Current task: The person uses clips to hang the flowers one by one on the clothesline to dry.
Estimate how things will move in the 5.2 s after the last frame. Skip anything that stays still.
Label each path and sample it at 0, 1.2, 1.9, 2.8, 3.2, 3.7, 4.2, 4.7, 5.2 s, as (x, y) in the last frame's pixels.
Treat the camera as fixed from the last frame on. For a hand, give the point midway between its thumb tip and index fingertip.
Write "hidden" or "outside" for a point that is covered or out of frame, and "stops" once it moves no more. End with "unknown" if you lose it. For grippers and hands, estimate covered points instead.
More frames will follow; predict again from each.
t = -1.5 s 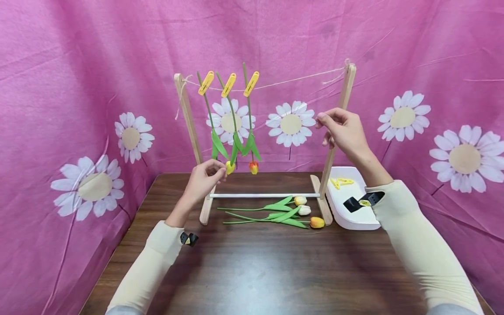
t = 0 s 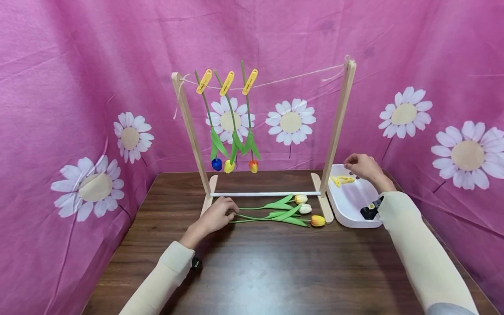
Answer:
orange tulip: (280, 219) (279, 218) (273, 210) (261, 202) (261, 200) (261, 185) (266, 158) (269, 139) (271, 133)
yellow clip: (337, 181) hidden (334, 181) (341, 167) (343, 160) (352, 134) (328, 129) (292, 115) (278, 83)
left hand: (240, 216) (243, 213) (242, 196) (254, 192) (260, 193) (265, 173) (272, 145) (277, 123) (278, 113)
right hand: (352, 166) (340, 187) (341, 183) (345, 164) (347, 157) (356, 129) (337, 122) (301, 108) (290, 67)

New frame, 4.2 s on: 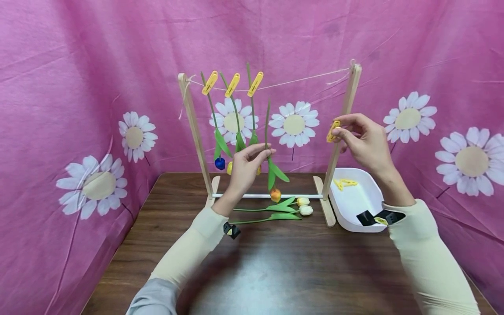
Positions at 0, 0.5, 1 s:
orange tulip: (270, 160) (274, 141) (275, 135)
yellow clip: (333, 132) (298, 118) (286, 85)
left hand: (276, 147) (282, 125) (282, 115)
right hand: (341, 125) (306, 110) (296, 70)

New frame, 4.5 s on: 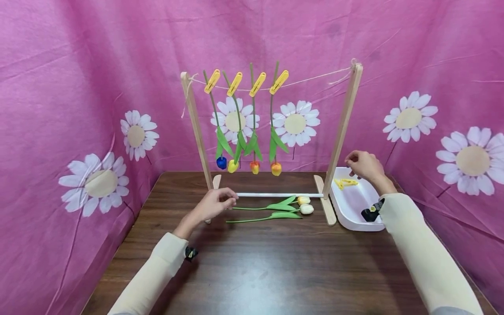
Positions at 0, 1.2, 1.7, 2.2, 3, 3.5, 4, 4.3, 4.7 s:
white tulip: (274, 216) (273, 215) (273, 214) (273, 212) (265, 206) (259, 202) (250, 194) (249, 191) (249, 190)
yellow clip: (339, 184) hidden hidden hidden (344, 173) (341, 171) stops
left hand: (240, 202) (234, 224) (240, 222) (240, 218) (235, 194) (244, 188) (246, 186) stops

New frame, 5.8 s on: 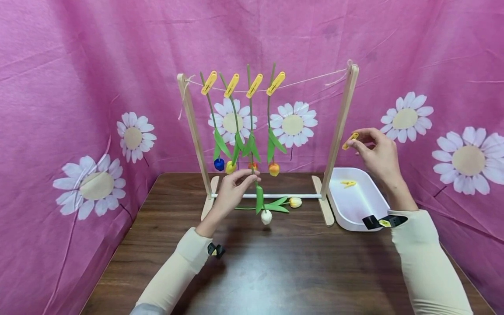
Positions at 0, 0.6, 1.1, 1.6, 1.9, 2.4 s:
white tulip: (258, 186) (272, 171) (286, 148) (292, 140) (293, 136) (293, 134)
yellow clip: (350, 141) (328, 133) (316, 121) (310, 112) (309, 94) (303, 76)
left hand: (263, 175) (280, 158) (296, 137) (303, 125) (303, 121) (302, 117)
right hand: (358, 138) (337, 127) (325, 114) (321, 100) (322, 80) (314, 61)

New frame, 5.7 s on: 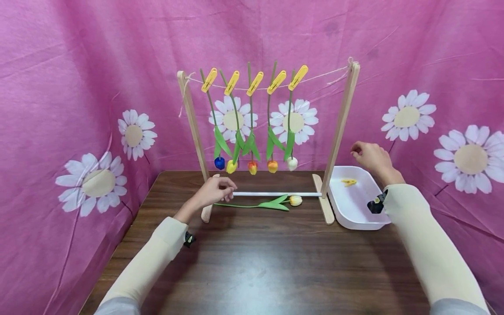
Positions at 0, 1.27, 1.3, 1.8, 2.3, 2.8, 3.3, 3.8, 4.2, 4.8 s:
yellow and cream tulip: (262, 206) (262, 208) (263, 209) (264, 209) (265, 209) (266, 204) (256, 196) (251, 193) (251, 190) (267, 181)
yellow clip: (349, 182) (348, 190) (348, 190) (351, 196) (354, 193) (346, 178) (346, 170) (345, 154) (342, 145) (346, 136)
left hand: (238, 191) (230, 211) (231, 211) (234, 211) (233, 210) (233, 202) (230, 181) (240, 178) (250, 177) (273, 166)
right hand: (360, 151) (360, 195) (360, 195) (356, 199) (357, 192) (352, 181) (350, 167) (352, 152) (348, 145) (351, 133)

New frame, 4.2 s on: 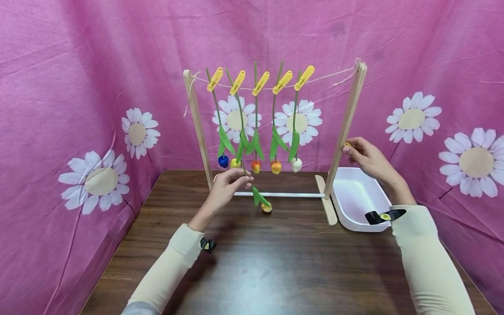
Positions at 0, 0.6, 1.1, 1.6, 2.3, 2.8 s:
yellow and cream tulip: (254, 190) (271, 181) (293, 167) (306, 149) (315, 137) (317, 132)
yellow clip: (347, 146) (352, 137) (335, 129) (336, 114) (339, 98) (339, 72)
left hand: (254, 177) (277, 167) (303, 148) (318, 129) (328, 115) (329, 110)
right hand: (353, 146) (356, 134) (343, 124) (345, 108) (351, 86) (356, 57)

